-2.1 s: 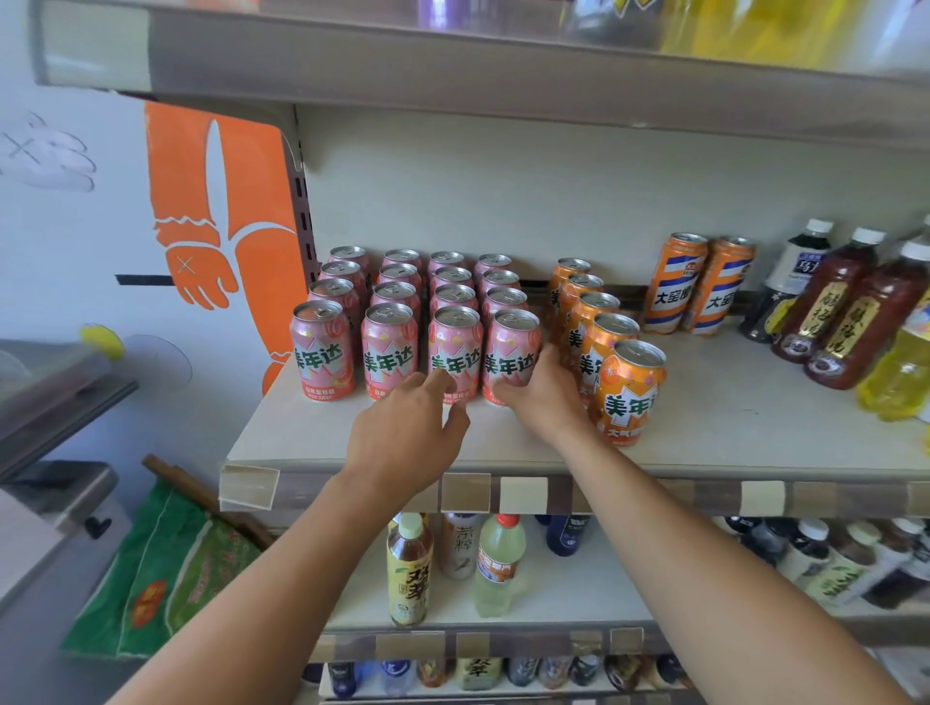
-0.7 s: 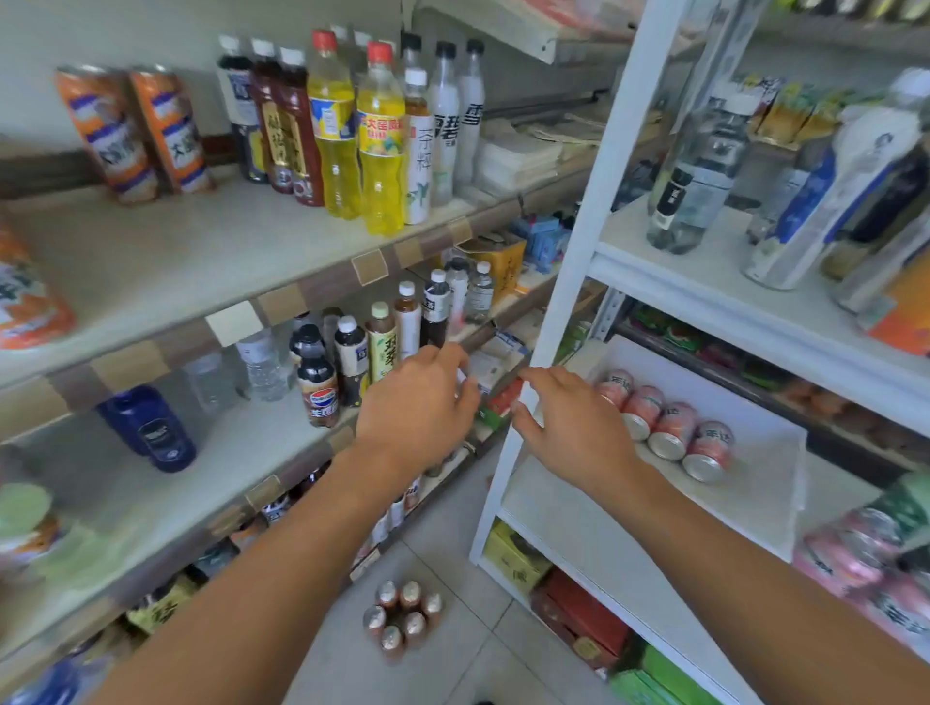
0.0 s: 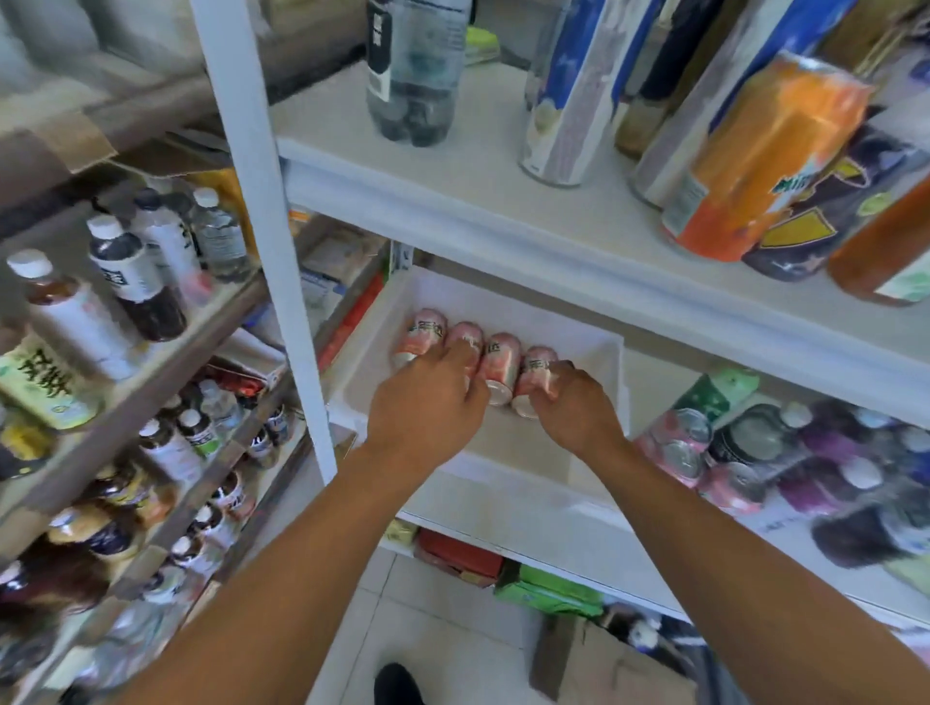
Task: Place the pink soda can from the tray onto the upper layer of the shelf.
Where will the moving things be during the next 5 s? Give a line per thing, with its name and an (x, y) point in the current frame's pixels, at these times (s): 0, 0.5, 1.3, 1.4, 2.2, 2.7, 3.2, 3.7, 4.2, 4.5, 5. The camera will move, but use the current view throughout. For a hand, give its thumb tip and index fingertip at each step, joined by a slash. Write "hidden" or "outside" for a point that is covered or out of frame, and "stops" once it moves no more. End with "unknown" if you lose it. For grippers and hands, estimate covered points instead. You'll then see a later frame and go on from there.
pink soda can: (535, 378) (534, 376) (540, 372) (528, 365) outside hidden hidden hidden hidden hidden hidden
left hand: (478, 369)/(469, 354) (489, 376)/(480, 364) (475, 366)/(470, 357) (461, 363)/(456, 353) outside unknown
right hand: (533, 387)/(550, 370) (533, 373)/(556, 367) (524, 385)/(538, 379) (512, 382)/(531, 367) outside unknown

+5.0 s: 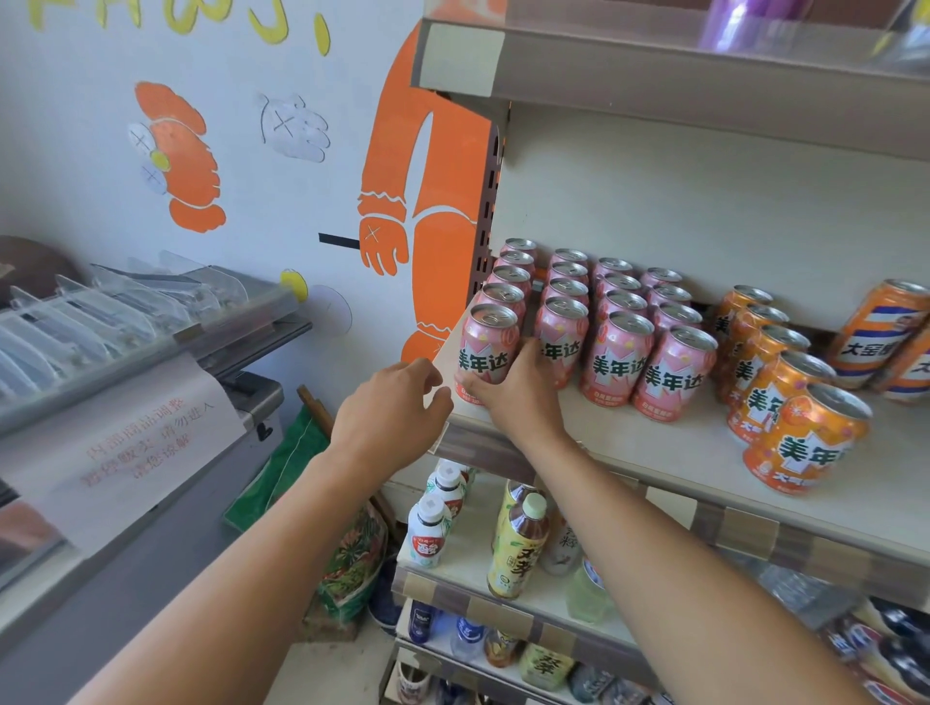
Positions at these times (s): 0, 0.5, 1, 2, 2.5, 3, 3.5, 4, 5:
pink soda can: hidden hidden hidden hidden hidden hidden hidden outside (682, 455)
left hand: (445, 378)/(439, 371) (493, 403)/(487, 394) (784, 568)/(765, 535) unknown
right hand: (460, 374)/(510, 353) (533, 408)/(560, 375) (884, 645)/(903, 599) unknown

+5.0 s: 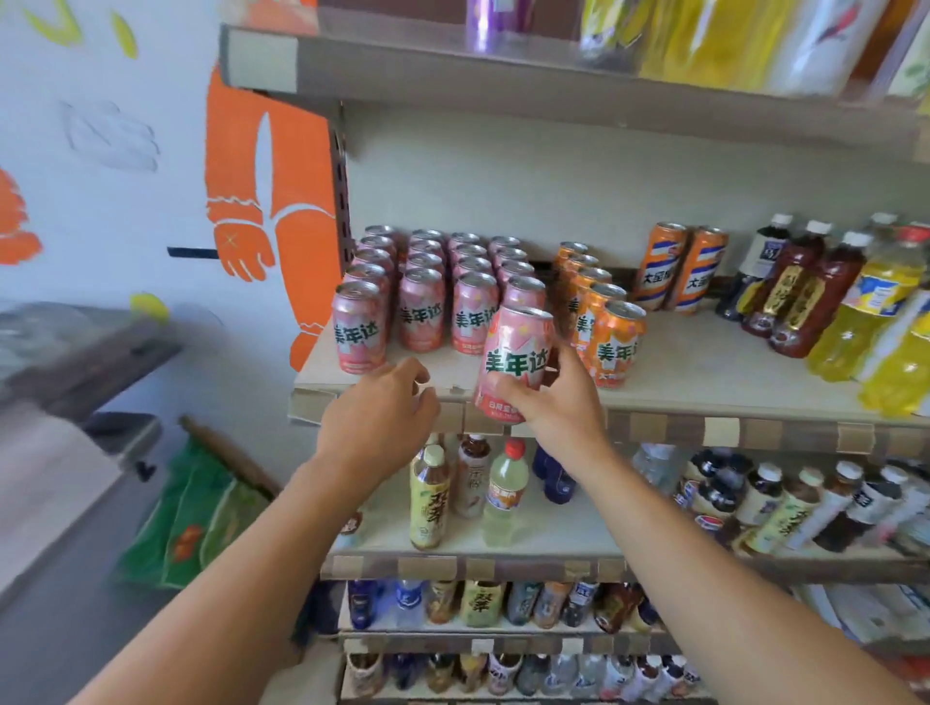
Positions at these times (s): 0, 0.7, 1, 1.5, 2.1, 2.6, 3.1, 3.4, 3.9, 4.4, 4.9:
pink soda can: (514, 363) (429, 323) (421, 330) stops
left hand: (429, 385)/(425, 371) (384, 347)/(382, 348) (390, 342)/(388, 343) (380, 357)/(380, 357) (509, 393)/(506, 375) (913, 526)/(896, 499) outside outside outside outside outside
right hand: (487, 380)/(520, 345) (404, 340)/(443, 320) (398, 350)/(435, 324) (404, 354)/(437, 325) (533, 388)/(552, 354) outside outside outside outside outside outside

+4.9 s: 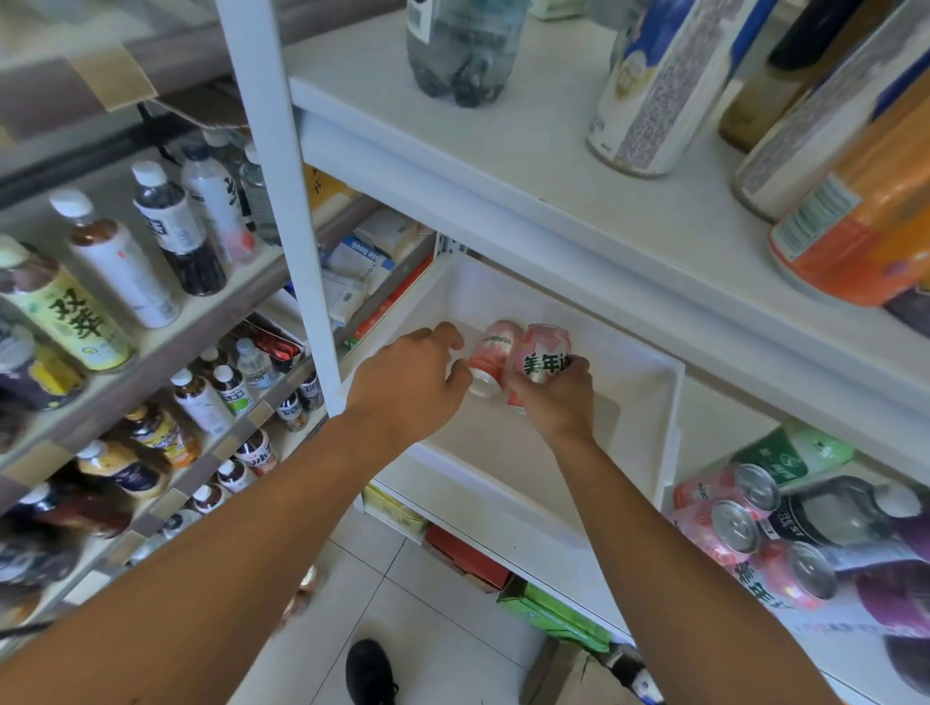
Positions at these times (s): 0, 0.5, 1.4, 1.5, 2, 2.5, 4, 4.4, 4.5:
pink soda can: (539, 363) (414, 340) hidden hidden hidden hidden hidden hidden hidden
left hand: (458, 351)/(457, 335) (323, 333)/(327, 315) unknown
right hand: (511, 371)/(553, 364) (379, 376)/(424, 324) unknown

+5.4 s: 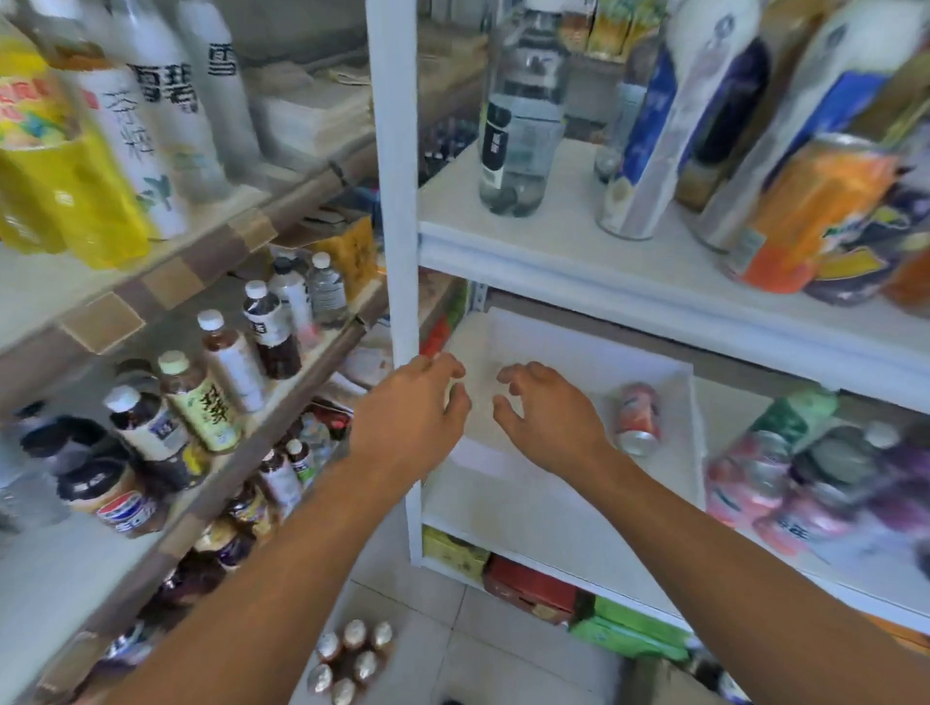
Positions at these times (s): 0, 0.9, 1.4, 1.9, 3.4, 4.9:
pink soda can: (636, 419) (618, 403) (585, 398) (567, 373) hidden hidden
left hand: (465, 378)/(468, 365) (571, 389)/(572, 383) (521, 380)/(524, 375) (500, 371)/(505, 364) unknown
right hand: (501, 394)/(503, 373) (628, 410)/(635, 398) (573, 398)/(599, 404) (561, 379)/(549, 375) outside unknown

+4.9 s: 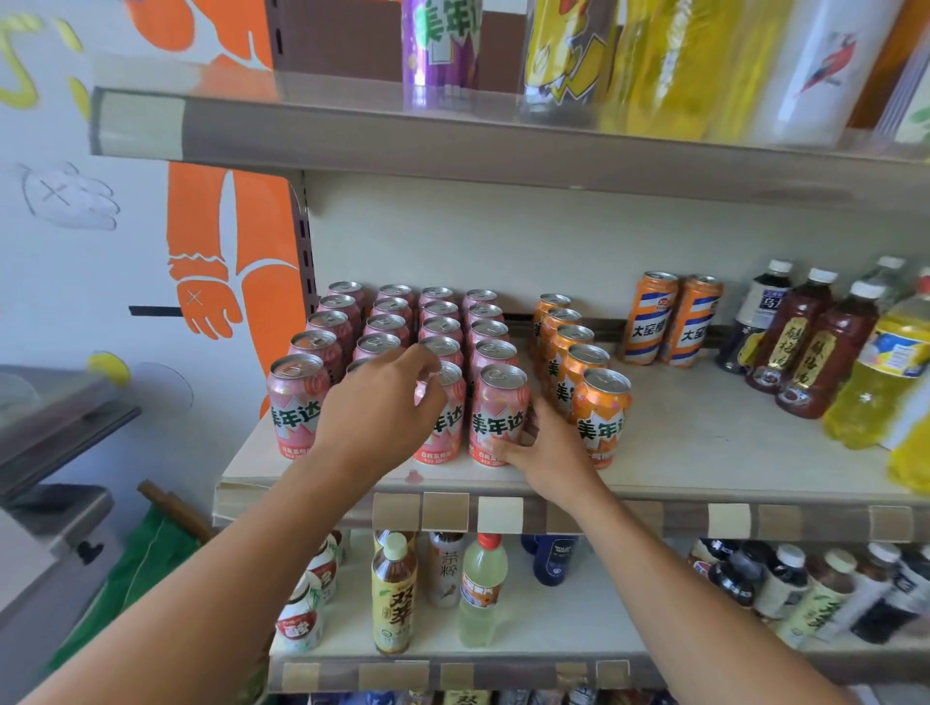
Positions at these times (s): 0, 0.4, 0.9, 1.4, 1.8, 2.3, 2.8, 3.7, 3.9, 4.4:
left hand: (434, 372)/(436, 361) (508, 376)/(503, 323) (511, 430)/(510, 336) (492, 429)/(491, 319) (418, 423)/(428, 308) (419, 437)/(434, 338) (429, 422)/(436, 334) (436, 416)/(437, 333) stops
right hand: (482, 447)/(504, 396) (477, 454)/(498, 401) (476, 451)/(491, 392) (474, 442)/(501, 390) (460, 429)/(513, 356) (431, 415)/(445, 348) (430, 413)/(440, 360) (420, 323)/(450, 314) (414, 335)/(449, 323) (421, 334)/(450, 327)

